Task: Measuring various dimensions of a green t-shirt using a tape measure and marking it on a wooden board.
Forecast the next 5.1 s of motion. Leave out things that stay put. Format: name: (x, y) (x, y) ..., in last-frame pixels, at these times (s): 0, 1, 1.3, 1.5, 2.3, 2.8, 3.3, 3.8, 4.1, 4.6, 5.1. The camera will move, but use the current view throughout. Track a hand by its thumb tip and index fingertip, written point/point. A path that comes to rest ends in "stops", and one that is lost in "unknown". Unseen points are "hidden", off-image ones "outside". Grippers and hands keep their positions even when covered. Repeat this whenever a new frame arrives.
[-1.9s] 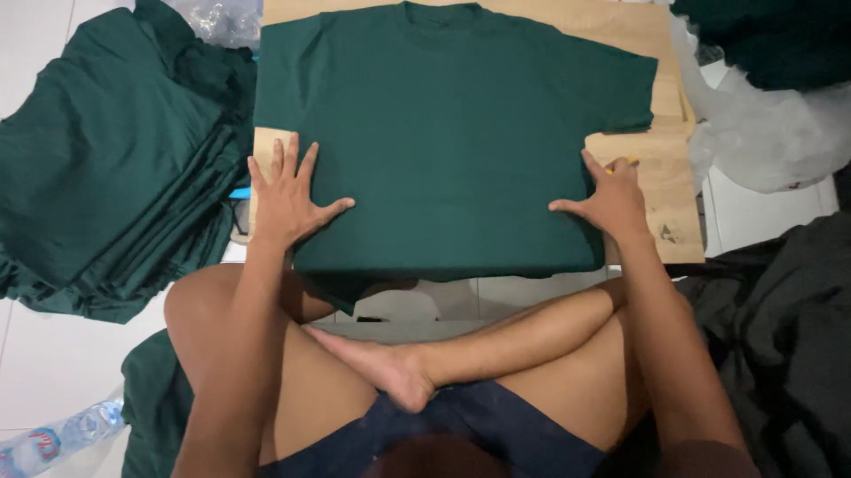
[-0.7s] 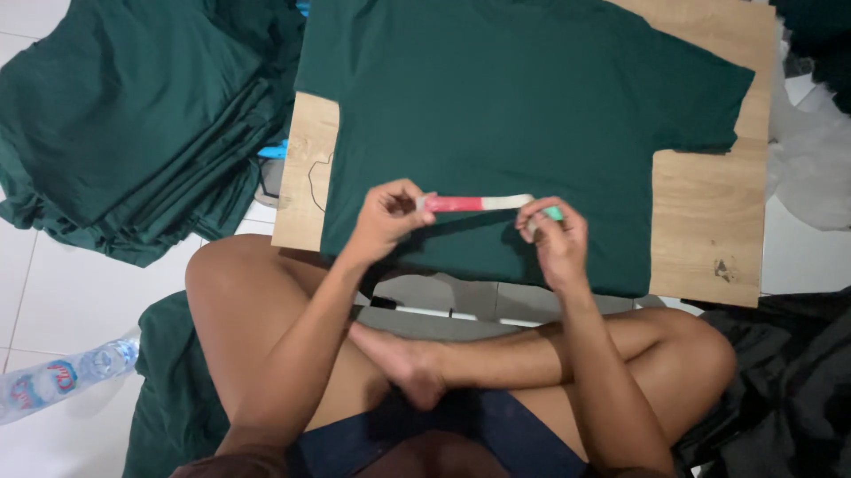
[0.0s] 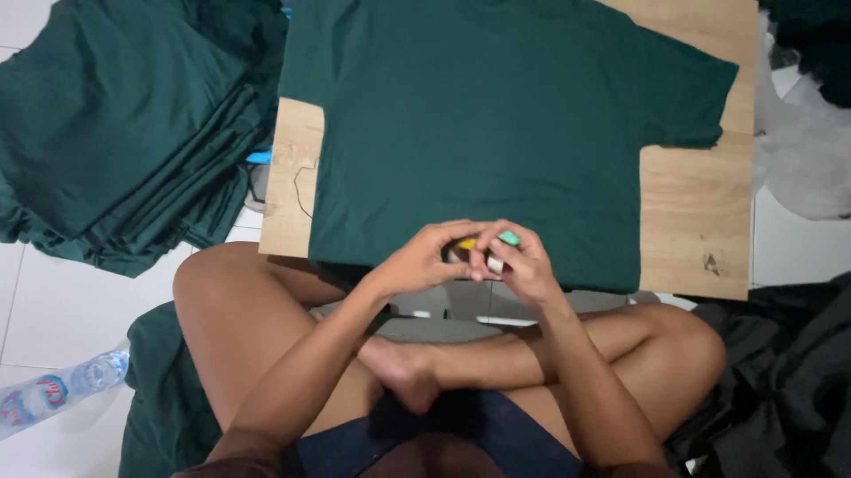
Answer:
multicolored tape measure: (489, 247) (453, 182) (437, 179) (437, 174) (429, 168) (469, 164) (477, 155) (492, 159) stops
left hand: (488, 277)/(499, 225) (354, 165)/(357, 158) (335, 143)/(324, 147) (336, 138)/(329, 139) (354, 157)/(331, 141) (381, 175)/(332, 141) (377, 179)/(331, 147) stops
right hand: (491, 242)/(480, 244) (514, 202)/(514, 188) (500, 201)/(496, 190) (499, 199)/(493, 190) (501, 207)/(490, 183) (564, 190)/(565, 171) (583, 172)/(593, 148) (635, 186)/(647, 160) (655, 185)/(660, 164) (665, 182)/(662, 170) (650, 187)/(646, 173)

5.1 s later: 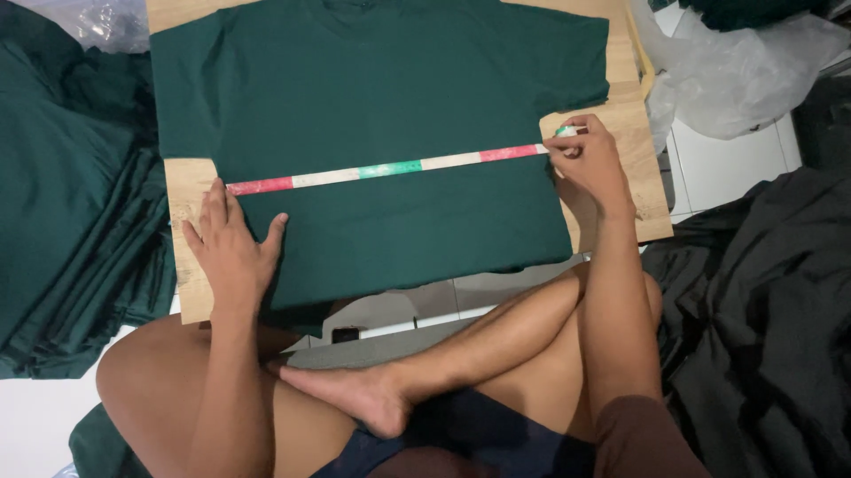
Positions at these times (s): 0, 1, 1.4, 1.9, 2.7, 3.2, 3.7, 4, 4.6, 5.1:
left hand: (286, 218)/(230, 195) (286, 218)/(222, 193) (287, 218)/(219, 191) (289, 224)/(221, 196) (291, 221)/(226, 192) (287, 218)/(220, 190) (286, 218)/(219, 191) (287, 222)/(222, 194) (252, 195)/(232, 193) (225, 192)/(221, 193)

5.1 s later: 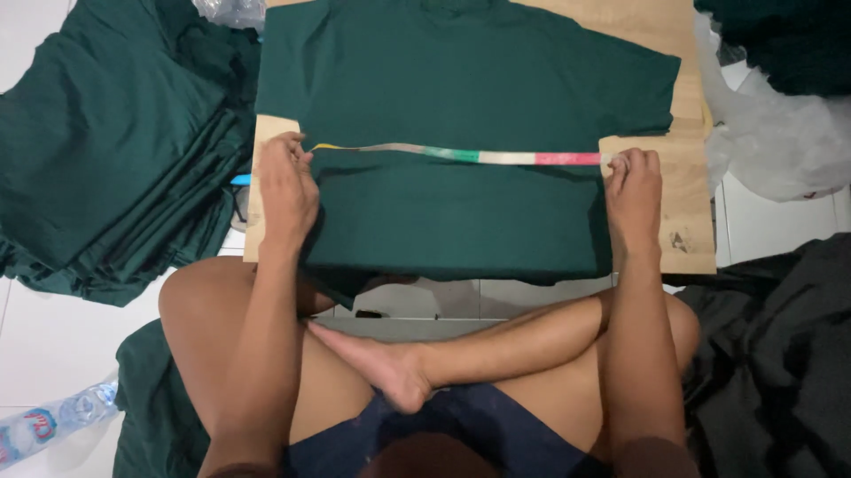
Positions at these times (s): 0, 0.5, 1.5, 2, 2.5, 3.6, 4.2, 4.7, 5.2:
dark green t-shirt: (452, 139) (454, 136) (458, 97) (458, 101) (457, 95) (451, 86) stops
multicolored tape measure: (459, 155) (454, 166) (455, 64) (458, 57) (445, 84) (470, 154) (482, 163) (475, 163) (469, 159)
left hand: (307, 149)/(303, 150) (344, 138)/(336, 120) (347, 29)/(348, 28) (346, 48)/(343, 45) (343, 136)/(340, 132) (306, 143)/(308, 143) (446, 214)/(441, 206) (467, 246)/(456, 228) (446, 229)/(440, 213)
right hand: (619, 159)/(617, 161) (567, 139)/(565, 137) (570, 34)/(568, 36) (569, 47)/(568, 55) (571, 132)/(571, 132) (639, 145)/(634, 151) (547, 166)/(519, 163) (464, 219)/(462, 196) (444, 227)/(452, 203)

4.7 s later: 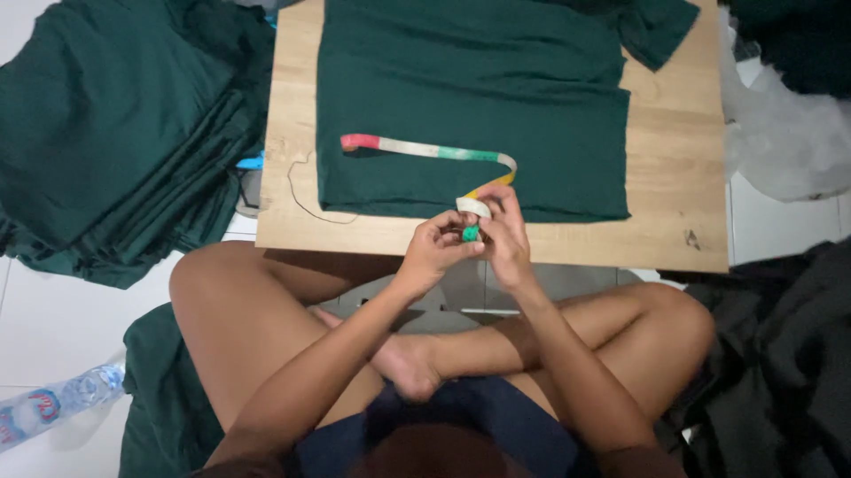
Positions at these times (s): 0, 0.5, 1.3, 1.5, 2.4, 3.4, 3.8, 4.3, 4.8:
multicolored tape measure: (497, 159) (493, 155) (498, 155) (499, 156) (500, 156) (497, 157) (479, 183) (453, 193) (452, 178)
left hand: (485, 244)/(474, 225) (467, 226)/(460, 210) (457, 224)/(451, 204) (443, 208)/(436, 193) (456, 228)/(461, 221) (455, 235)/(452, 225) (429, 198)/(437, 198) (444, 226)/(420, 228) (465, 238)/(463, 216)
right hand: (484, 217)/(482, 193) (464, 224)/(473, 200) (479, 213)/(492, 187) (488, 213)/(505, 185) (467, 216)/(475, 192) (449, 238)/(443, 212) (450, 240)/(454, 215) (458, 231)/(462, 226) (438, 241)/(467, 192)

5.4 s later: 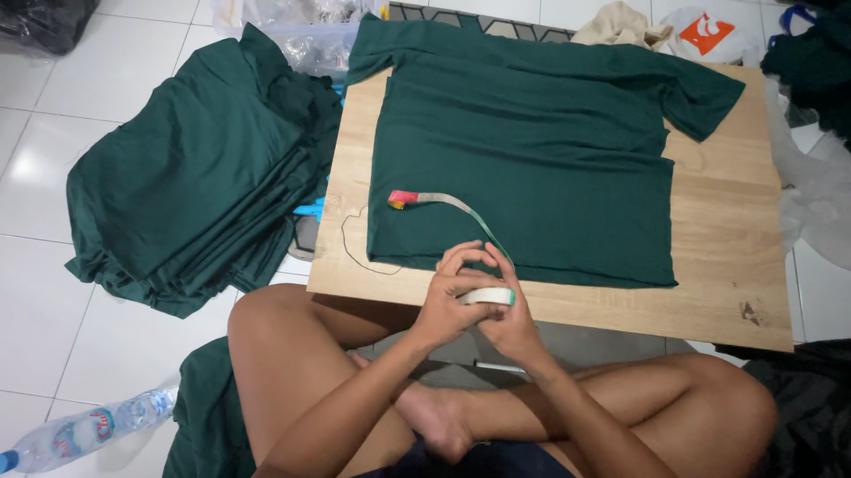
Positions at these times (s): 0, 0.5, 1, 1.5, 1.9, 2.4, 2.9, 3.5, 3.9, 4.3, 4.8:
multicolored tape measure: (492, 240) (466, 242) (475, 249) (471, 248) (475, 248) (476, 249) (480, 256) (484, 257) (488, 261) stops
left hand: (508, 306)/(504, 283) (493, 291)/(489, 270) (500, 299)/(497, 280) (499, 299)/(496, 289) (504, 294)/(499, 289) (499, 297)/(493, 294) (492, 294)/(488, 284) (488, 299)/(485, 291) (499, 300)/(495, 291) (505, 308)/(500, 296) (499, 295)/(496, 283)
right hand: (470, 311)/(496, 244) (492, 290)/(491, 253) (489, 298)/(487, 275) (493, 294)/(484, 277) (494, 291)/(491, 267) (492, 294)/(483, 274) (483, 298)/(475, 275) (483, 301)/(477, 281) (488, 300)/(489, 277) (488, 302)/(495, 282) (495, 294)/(490, 274)

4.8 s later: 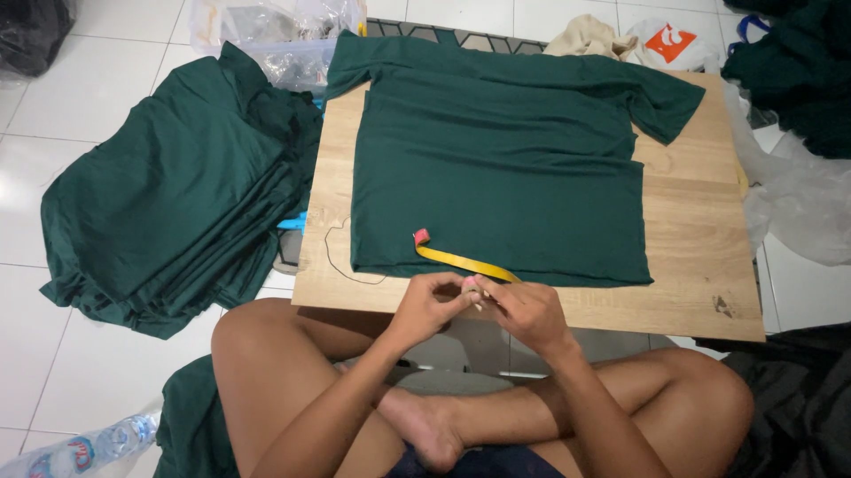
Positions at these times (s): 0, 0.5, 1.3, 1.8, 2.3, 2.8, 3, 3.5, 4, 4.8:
left hand: (483, 298)/(480, 288) (481, 306)/(479, 295) (479, 303)/(476, 296) (473, 304)/(474, 291) (476, 312)/(475, 294) (476, 308)/(466, 301) (480, 305)/(471, 292) (485, 300)/(478, 288) (479, 296)/(474, 283) (481, 301)/(483, 283)

